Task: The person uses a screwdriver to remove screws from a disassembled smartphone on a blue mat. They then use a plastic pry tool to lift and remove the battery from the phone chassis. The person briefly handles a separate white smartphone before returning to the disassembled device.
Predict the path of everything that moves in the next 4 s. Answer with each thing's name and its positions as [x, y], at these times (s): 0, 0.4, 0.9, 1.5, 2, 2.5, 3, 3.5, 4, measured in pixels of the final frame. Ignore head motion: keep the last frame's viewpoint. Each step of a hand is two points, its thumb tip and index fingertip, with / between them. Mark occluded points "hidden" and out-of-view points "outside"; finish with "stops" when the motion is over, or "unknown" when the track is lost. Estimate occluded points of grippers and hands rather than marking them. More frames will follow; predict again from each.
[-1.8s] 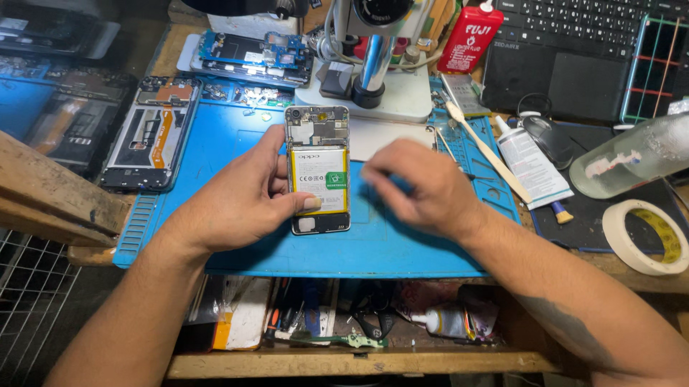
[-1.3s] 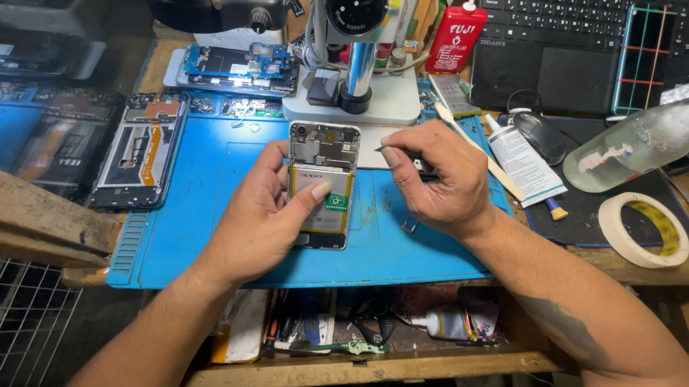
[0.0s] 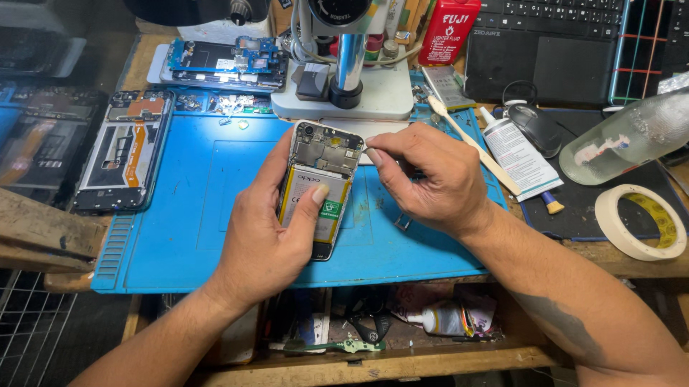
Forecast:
slim silver precision tool: [388, 154] [391, 161] [390, 159] [389, 162] [388, 162] [387, 170] stops
right hand: [375, 156]/[375, 142] [374, 159]/[374, 150] [373, 158]/[373, 148] [373, 159]/[373, 149] [371, 163]/[373, 152] [371, 166]/[371, 156] [368, 169]/[369, 162] stops

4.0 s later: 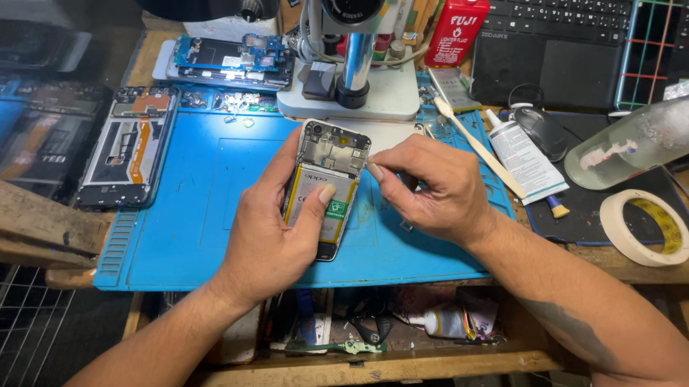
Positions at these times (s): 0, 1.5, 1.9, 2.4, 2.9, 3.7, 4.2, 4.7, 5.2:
white Oppo smartphone with back cover removed: [326, 190] [332, 188] [338, 191] [353, 192] [335, 188] [353, 204] [360, 194] [345, 163] [298, 137]
slim silver precision tool: [393, 169] hidden [399, 153] [448, 123] [459, 109] hidden hidden hidden hidden
left hand: [327, 189]/[309, 125] [330, 192]/[314, 125] [371, 231]/[318, 123] [369, 233]/[341, 134] [321, 217]/[338, 153] [329, 213]/[356, 188] [330, 208]/[358, 170] [341, 204]/[321, 139] [293, 183]/[278, 140]
right hand: [375, 168]/[376, 160] [386, 170]/[398, 132] [382, 184]/[389, 139] [422, 142]/[427, 113] [452, 123]/[439, 107] [443, 130]/[427, 124] [431, 132]/[416, 125] stops

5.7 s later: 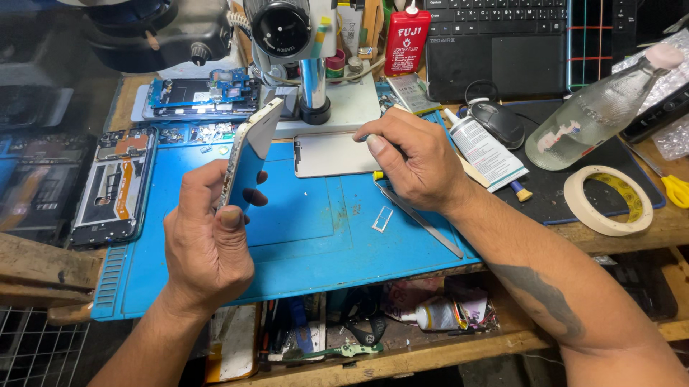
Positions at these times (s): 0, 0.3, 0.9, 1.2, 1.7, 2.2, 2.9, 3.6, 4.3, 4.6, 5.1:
white Oppo smartphone with back cover removed: [247, 163] [250, 170] [292, 183] [318, 203] [306, 190] [305, 185] [312, 188] [309, 194] [308, 195] [298, 199] [323, 176]
left hand: [243, 207]/[238, 169] [248, 205]/[242, 161] [294, 210]/[297, 177] [315, 219]/[324, 187] [300, 212]/[309, 181] [297, 210]/[310, 177] [245, 193]/[310, 172] [275, 198]/[321, 178] [251, 208]/[328, 200] [249, 204]/[323, 197] [273, 229]/[339, 211]
right hand: [373, 140]/[362, 137] [365, 152]/[356, 149] [352, 216]/[357, 101] [351, 276]/[342, 124] [349, 208]/[344, 119] [348, 231]/[322, 176] [343, 299]/[293, 232] [296, 274]/[284, 138] outside outside outside/[142, 377]

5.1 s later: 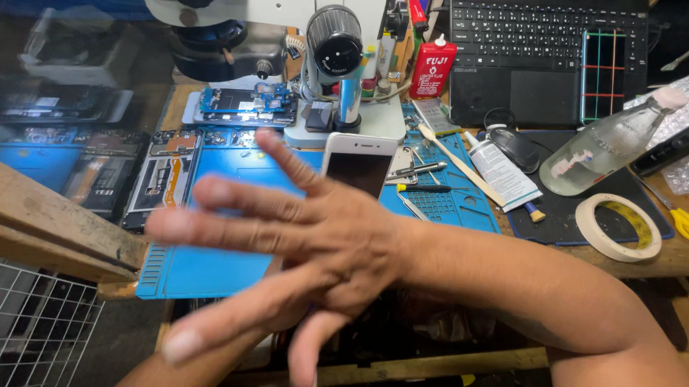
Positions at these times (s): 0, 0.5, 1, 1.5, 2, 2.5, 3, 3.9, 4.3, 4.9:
white Oppo smartphone with back cover removed: [353, 183] [344, 210] [344, 220] [348, 238] [343, 205] [342, 209] [339, 204] [349, 209] [352, 212] [355, 215]
left hand: [306, 225]/[363, 216] [291, 203]/[359, 206] [301, 206]/[362, 212] [316, 213]/[370, 238] [303, 207]/[357, 215] [297, 199]/[359, 203] [292, 197]/[354, 200] [307, 200]/[362, 206] [313, 203]/[365, 207] [320, 212]/[369, 217]
right hand: outside/[202, 333] [415, 63]/outside [322, 148]/[281, 150] [325, 168]/[282, 195] [294, 310]/[261, 345] [399, 76]/[385, 50] [355, 216]/[352, 145] [372, 132]/[363, 119] [358, 156]/[350, 150] [366, 151]/[354, 151]

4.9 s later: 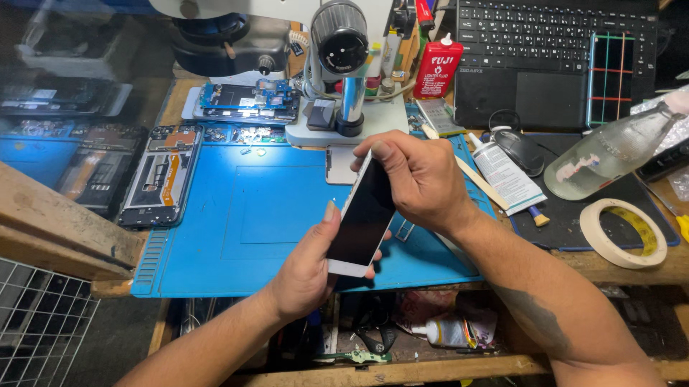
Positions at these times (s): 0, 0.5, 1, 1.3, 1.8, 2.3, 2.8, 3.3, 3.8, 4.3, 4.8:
white Oppo smartphone with back cover removed: [362, 213] [356, 203] [354, 205] [348, 205] [350, 206] [353, 207] [354, 208] [355, 209] [362, 213] [365, 211] [346, 203]
left hand: [327, 209]/[376, 215] [311, 200]/[364, 204] [310, 196]/[368, 201] [303, 193]/[366, 200] [309, 197]/[366, 203] [313, 200]/[367, 206] [313, 202]/[367, 207] [314, 202]/[368, 208] [326, 208]/[374, 218] [324, 209]/[371, 228] [301, 192]/[365, 195]
right hand: [376, 147]/[363, 147] [354, 219]/[361, 118] [416, 112]/[398, 98] [389, 142]/[390, 111] [378, 163]/[369, 139] [379, 169]/[372, 146] [381, 168]/[374, 147] [380, 168]/[376, 147] [371, 158]/[369, 142] [353, 218]/[356, 132] [456, 91]/[439, 96]

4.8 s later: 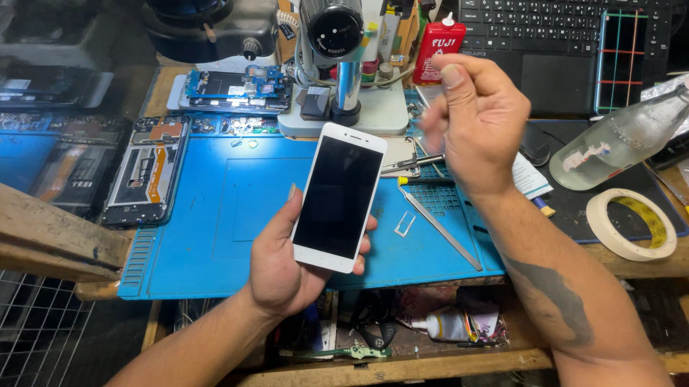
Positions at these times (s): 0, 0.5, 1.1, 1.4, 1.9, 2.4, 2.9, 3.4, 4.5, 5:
white Oppo smartphone with back cover removed: [339, 198] [348, 207] [336, 193] [337, 198] [350, 158] [343, 177] [328, 195] [340, 209] [366, 197] [363, 208]
left hand: [292, 187]/[359, 189] [301, 204]/[363, 205] [290, 195]/[361, 196] [295, 201]/[361, 199] [315, 216]/[351, 184] [296, 210]/[343, 191] [284, 203]/[340, 179] [288, 223]/[351, 233] [366, 241]/[330, 162] [347, 218]/[350, 202]
right hand: [453, 75]/[436, 82] [323, 120]/[295, 113] outside [323, 252]/[257, 106] [290, 322]/[259, 180] [313, 333]/[256, 246] outside/[243, 352] [330, 273]/[357, 114] [374, 220]/[356, 217] [386, 202]/[361, 202]

